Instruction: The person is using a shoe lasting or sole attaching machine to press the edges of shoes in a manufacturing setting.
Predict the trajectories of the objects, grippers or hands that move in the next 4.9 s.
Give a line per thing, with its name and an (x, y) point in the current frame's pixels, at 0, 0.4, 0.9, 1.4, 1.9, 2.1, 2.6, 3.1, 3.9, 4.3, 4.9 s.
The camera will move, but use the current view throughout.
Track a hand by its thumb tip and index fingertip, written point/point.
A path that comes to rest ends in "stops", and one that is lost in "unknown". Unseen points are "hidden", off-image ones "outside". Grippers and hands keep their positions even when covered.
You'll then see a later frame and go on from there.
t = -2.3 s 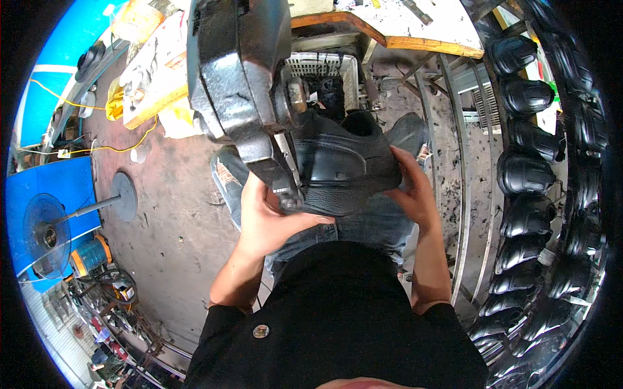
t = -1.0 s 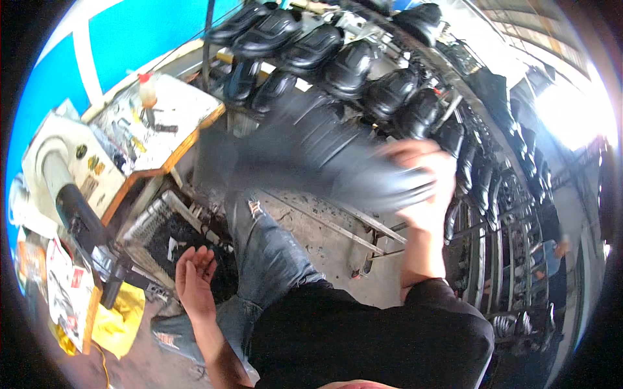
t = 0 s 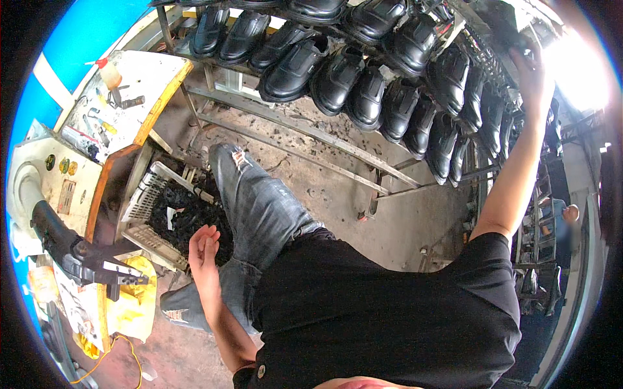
black leather shoe: (524, 47) (518, 76) (203, 220) (191, 220) (158, 275) (161, 270) (169, 270) (192, 240) (180, 228) (160, 287) (172, 267)
left hand: (208, 240)/(206, 229) (223, 235)/(208, 217) (204, 273)/(151, 265) (184, 292)/(140, 281) (170, 323)/(136, 328) (176, 304)/(122, 310) (182, 285)/(148, 270) (193, 276)/(150, 266) (179, 300)/(159, 286) (166, 343)/(142, 348) (190, 281)/(141, 269)
right hand: (508, 46)/(523, 36) (512, 91)/(544, 107) (247, 167)/(228, 149) (228, 168)/(209, 131) (188, 243)/(156, 211) (183, 256)/(154, 229) (180, 273)/(143, 253) (227, 235)/(191, 200) (201, 205)/(138, 146) (201, 260)/(152, 212) (188, 278)/(130, 249)

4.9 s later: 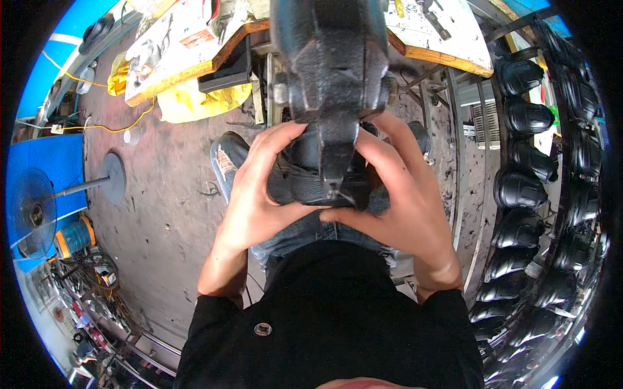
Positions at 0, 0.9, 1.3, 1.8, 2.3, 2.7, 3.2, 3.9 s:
black leather shoe: (326, 175) (394, 171) hidden hidden hidden hidden hidden hidden
black leather shoe: hidden hidden hidden hidden (541, 203) (382, 169) (393, 160) (284, 153)
left hand: (319, 204)/(301, 133) (324, 191)/(319, 152) (324, 175)/(328, 144) (340, 187)/(349, 163) (368, 208)/(376, 152) (334, 219)/(305, 135) (299, 210)/(269, 134) (231, 213)/(162, 158)
right hand: (338, 217)/(349, 126) (459, 227)/(485, 191) unknown

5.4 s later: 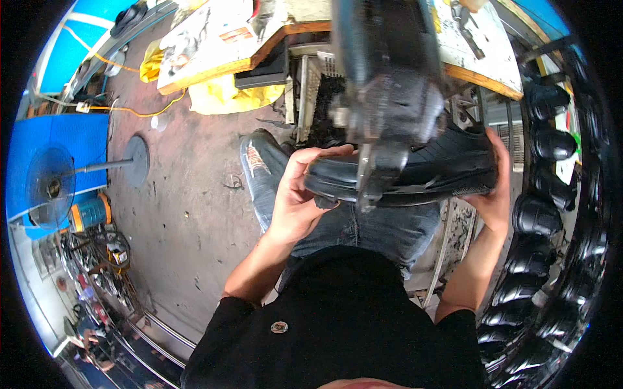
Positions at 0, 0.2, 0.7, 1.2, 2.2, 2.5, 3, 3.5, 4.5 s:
black leather shoe: (409, 170) (399, 172) (329, 171) (354, 180) (387, 175) (384, 174) (384, 173) (373, 173) (403, 176)
left hand: (340, 202)/(324, 149) (310, 197)/(307, 151) (247, 197)/(221, 160) (331, 209)/(346, 138) (360, 220)/(344, 153) (371, 222)/(355, 151) (357, 217)/(341, 150) (357, 221)/(348, 150) (364, 219)/(356, 155)
right hand: (457, 199)/(486, 132) (460, 209)/(495, 128) (393, 217)/(434, 142) (355, 213)/(372, 141) (416, 212)/(431, 166) (423, 211)/(434, 161) (437, 211)/(446, 158) (377, 206)/(393, 154) (449, 212)/(459, 172)

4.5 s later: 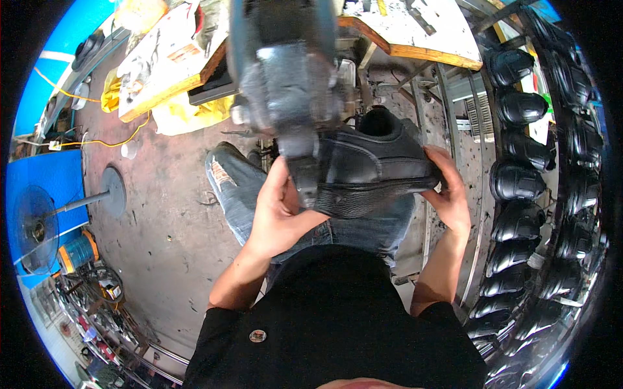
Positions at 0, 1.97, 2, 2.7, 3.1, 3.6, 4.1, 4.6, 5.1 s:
black leather shoe: (370, 165) (423, 205) (426, 209) hidden hidden hidden hidden hidden hidden
black leather shoe: hidden hidden hidden hidden hidden (469, 212) (380, 170) (331, 169) (280, 163)
left hand: (332, 214)/(314, 151) (367, 243)/(361, 187) (368, 248)/(364, 188) (323, 171)/(325, 147) (337, 189)/(343, 167) (367, 219)/(368, 154) (347, 236)/(294, 126) (268, 220)/(225, 139) (244, 210)/(188, 153)
right hand: (424, 195)/(426, 153) (557, 273)/(556, 171) (556, 283)/(559, 181) unknown

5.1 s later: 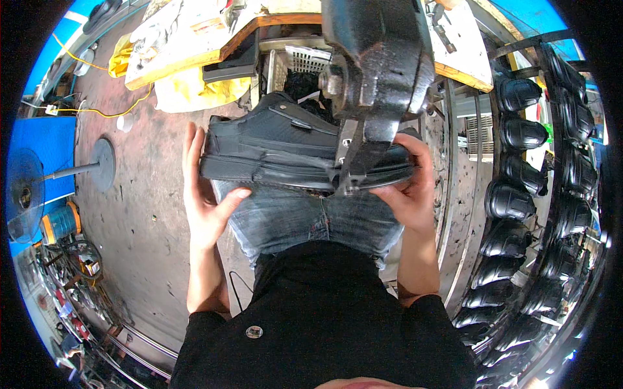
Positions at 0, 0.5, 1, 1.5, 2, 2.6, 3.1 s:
black leather shoe: (297, 151) (319, 162) (326, 170) (378, 161) (390, 159) (286, 160) (329, 168)
left hand: (252, 195)/(197, 128) (326, 194)/(334, 135) (317, 210)/(312, 152) (326, 201)/(312, 141) (286, 185)/(284, 140) (188, 199)/(159, 152) (309, 202)/(325, 124)
right hand: (368, 190)/(391, 136) (341, 192)/(360, 141) (327, 201)/(350, 137) (408, 192)/(434, 130) (450, 207)/(495, 110) (357, 212)/(396, 127) (337, 210)/(352, 127)

